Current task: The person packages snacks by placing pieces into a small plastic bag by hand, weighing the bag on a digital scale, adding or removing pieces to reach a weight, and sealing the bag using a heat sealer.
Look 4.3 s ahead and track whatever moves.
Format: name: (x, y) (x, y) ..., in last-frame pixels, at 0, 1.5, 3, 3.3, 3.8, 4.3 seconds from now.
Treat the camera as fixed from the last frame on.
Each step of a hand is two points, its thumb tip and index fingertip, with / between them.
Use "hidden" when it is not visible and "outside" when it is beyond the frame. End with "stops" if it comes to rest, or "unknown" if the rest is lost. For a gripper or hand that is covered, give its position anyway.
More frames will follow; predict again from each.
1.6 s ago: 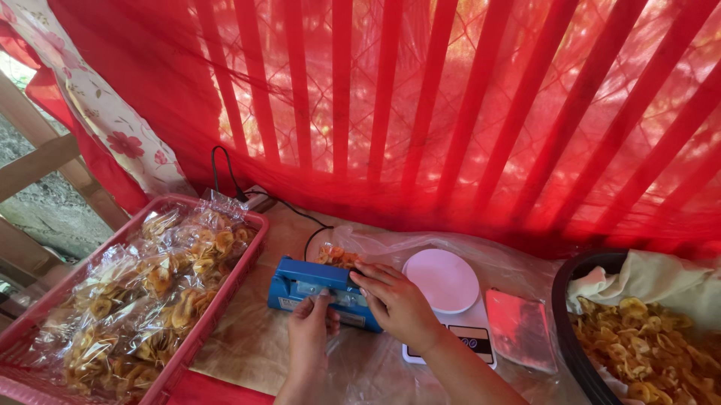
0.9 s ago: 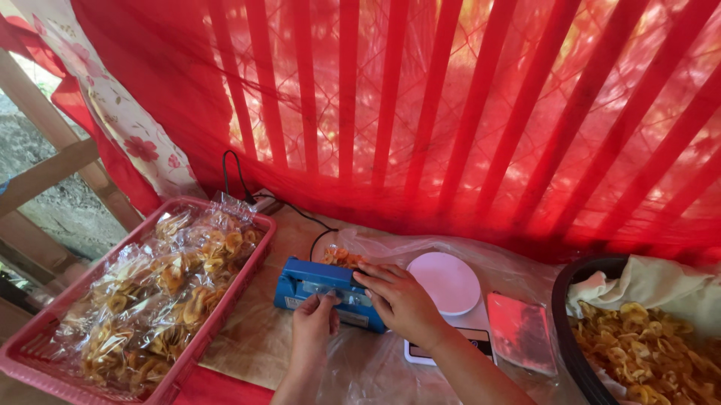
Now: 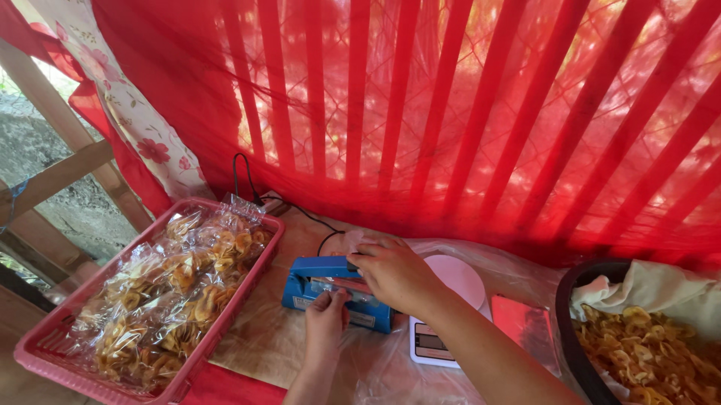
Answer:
filled clear bag of chips: (345, 285) (351, 281) (342, 274) (341, 278) (341, 280) (340, 262)
left hand: (341, 289)/(349, 298) (345, 302)/(352, 311) (335, 291)/(332, 288) (336, 293)/(325, 280) (340, 289)/(319, 275) (340, 291)/(313, 276)
right hand: (363, 273)/(351, 258) (364, 271)/(366, 251) (369, 272)/(360, 254) (360, 268)/(354, 251) (364, 270)/(358, 253) (368, 287)/(360, 266)

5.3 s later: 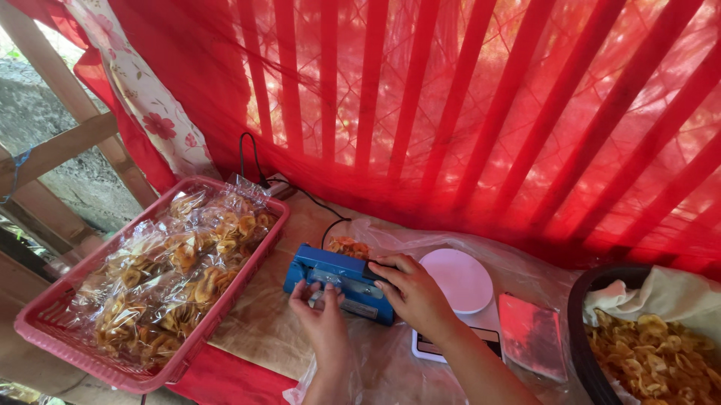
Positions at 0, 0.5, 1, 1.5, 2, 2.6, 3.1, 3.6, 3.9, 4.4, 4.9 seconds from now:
filled clear bag of chips: (345, 253) (345, 255) (344, 255) (343, 254) (372, 280) (446, 346) (441, 352) (247, 224) (199, 202) (194, 205) (187, 209)
left hand: (327, 286)/(307, 282) (340, 282)/(345, 292) (339, 282)/(342, 291) (338, 282)/(341, 293) (376, 287)/(383, 300) (438, 340)/(439, 317) (430, 341)/(433, 327) (216, 213)/(223, 219) (202, 210)/(165, 190) (243, 200)/(210, 174) (525, 380)/(526, 366)
right hand: (376, 286)/(369, 264) (380, 283)/(371, 267) (377, 283)/(370, 268) (376, 284)/(368, 267) (402, 326)/(418, 262) (455, 345)/(439, 325) (451, 347)/(437, 337) (448, 377)/(436, 350) (449, 390)/(440, 362) (530, 384)/(528, 369) (548, 381)/(550, 374)

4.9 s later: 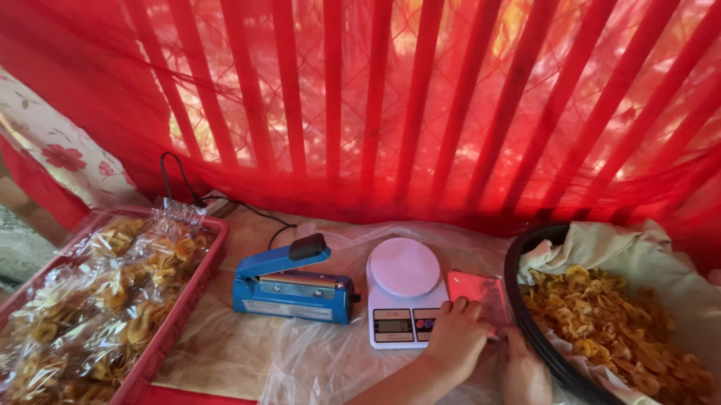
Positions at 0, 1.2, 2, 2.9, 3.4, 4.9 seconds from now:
small clear plastic bag: hidden (486, 333) (476, 341) (434, 330) (437, 334) (443, 298)
left hand: (482, 344)/(481, 331) (450, 342)/(459, 326) (441, 321)/(437, 345) (433, 326)/(417, 341) (430, 314)/(418, 302) (430, 309)/(436, 285)
right hand: (503, 341)/(504, 335) (525, 328)/(515, 320) (504, 338)/(494, 331) (452, 343)/(440, 324) (449, 341)/(444, 324) (593, 354)/(578, 336)

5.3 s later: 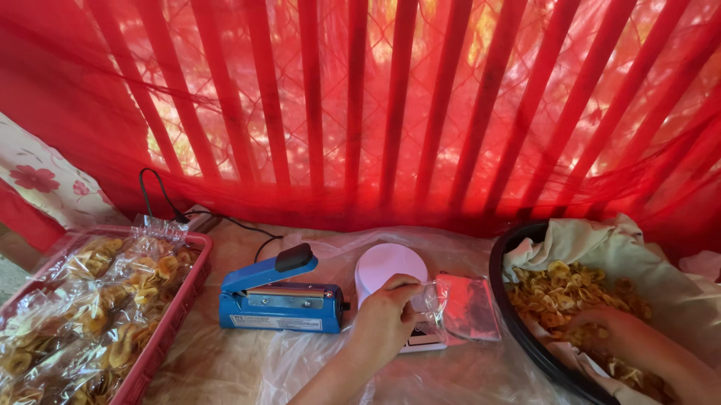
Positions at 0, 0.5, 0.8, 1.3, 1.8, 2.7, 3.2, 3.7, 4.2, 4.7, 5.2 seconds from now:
small clear plastic bag: (429, 300) (434, 304) (439, 294) (433, 296) (431, 300) (392, 281) (403, 287) (432, 306) (420, 297) (425, 292) (429, 289)
handful of yellow chips: (577, 333) (587, 305) (519, 262) (435, 269) (441, 272) hidden hidden hidden hidden hidden hidden
handful of yellow chips: hidden hidden hidden hidden hidden hidden (606, 302) (441, 269) (424, 263) (428, 283) hidden
left hand: (410, 311)/(419, 289) (419, 308)/(431, 280) (422, 300)/(435, 276) (432, 293)/(428, 271) (421, 297)/(426, 269) (396, 278)/(391, 250) (408, 293)/(408, 266) (433, 300)/(436, 273) (419, 287)/(418, 262) (423, 282)/(423, 254) (401, 279)/(407, 257)
right hand: (582, 343)/(573, 329) (587, 307)/(588, 298) (538, 261)/(524, 247) (450, 277)/(442, 265) (439, 264)/(434, 255) (592, 357)/(613, 338) (614, 308)/(609, 301) (449, 273)/(441, 262) (430, 261)/(420, 252) (436, 262)/(432, 244) (435, 271)/(432, 263)

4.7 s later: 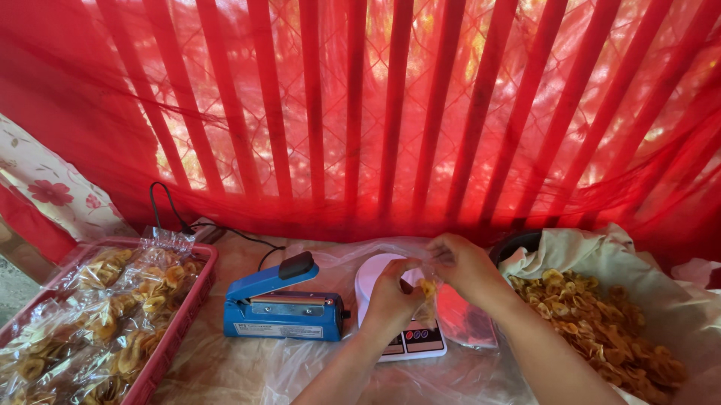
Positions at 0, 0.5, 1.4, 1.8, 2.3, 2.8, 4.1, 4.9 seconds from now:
small clear plastic bag: (424, 297) (428, 295) (396, 281) (390, 282) (394, 281) (399, 277) stops
few yellow chips: hidden hidden hidden hidden hidden (521, 292) (440, 273) (440, 275)
left hand: (422, 287)/(422, 260) (401, 285)/(406, 264) (392, 323)/(398, 297) (369, 303)/(383, 290) (394, 318)/(398, 299) (391, 274)/(395, 263) (390, 262)/(391, 248) (392, 262)/(394, 246)
right hand: (434, 268)/(430, 251) (433, 277)/(430, 270) (421, 277)/(420, 264) (572, 340)/(585, 338) (599, 349)/(602, 342) (533, 288)/(526, 277) (441, 252)/(432, 245) (451, 292)/(448, 289)

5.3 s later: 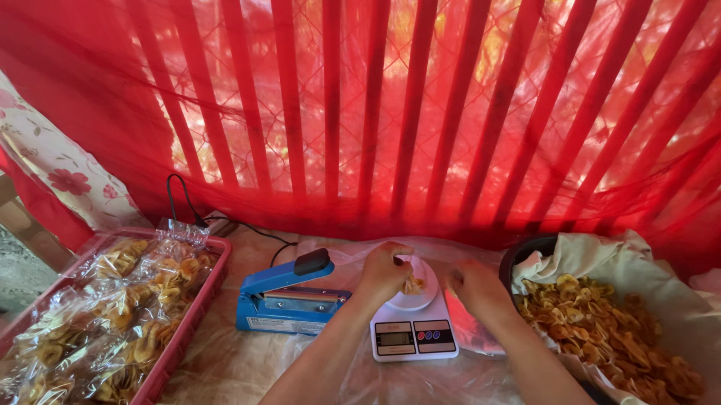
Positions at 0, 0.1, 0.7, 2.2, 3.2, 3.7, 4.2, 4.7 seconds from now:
few yellow chips: (453, 277) (442, 269) (413, 266) hidden hidden hidden hidden hidden
single yellow chip: hidden hidden hidden hidden (500, 321) (416, 292) (416, 292) hidden
left hand: (405, 265)/(409, 250) (407, 265)/(411, 250) (397, 260)/(405, 245) (382, 308)/(398, 289) (387, 306)/(401, 292) (379, 306)/(392, 293) (392, 305)/(408, 293) (398, 293)/(398, 282)
right hand: (451, 281)/(453, 280) (442, 268)/(444, 259) (429, 261)/(422, 252) (565, 336)/(569, 329) (507, 325)/(498, 314) (432, 281)/(428, 271) (460, 309)/(444, 293) (449, 298)/(445, 290)

